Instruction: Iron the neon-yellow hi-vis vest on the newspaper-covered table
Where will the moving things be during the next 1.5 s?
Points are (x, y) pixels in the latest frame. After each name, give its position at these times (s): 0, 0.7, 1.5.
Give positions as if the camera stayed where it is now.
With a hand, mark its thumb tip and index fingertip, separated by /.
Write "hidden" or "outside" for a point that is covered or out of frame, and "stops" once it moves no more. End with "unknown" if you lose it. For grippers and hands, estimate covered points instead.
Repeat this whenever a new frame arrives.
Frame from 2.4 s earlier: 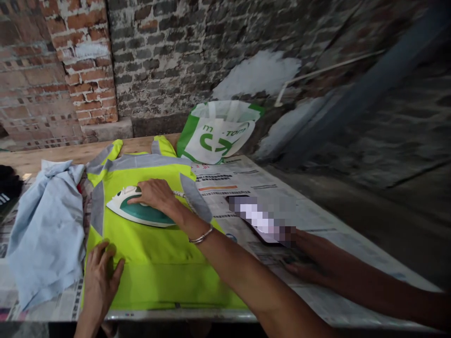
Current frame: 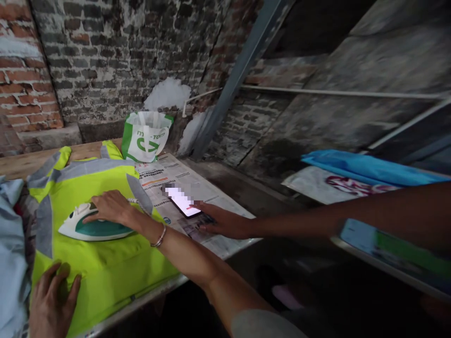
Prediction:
white and teal clothes iron: (97, 224) (88, 187) (91, 210)
right hand: (80, 222)/(96, 207) (75, 179)/(86, 173) (73, 204)/(89, 196)

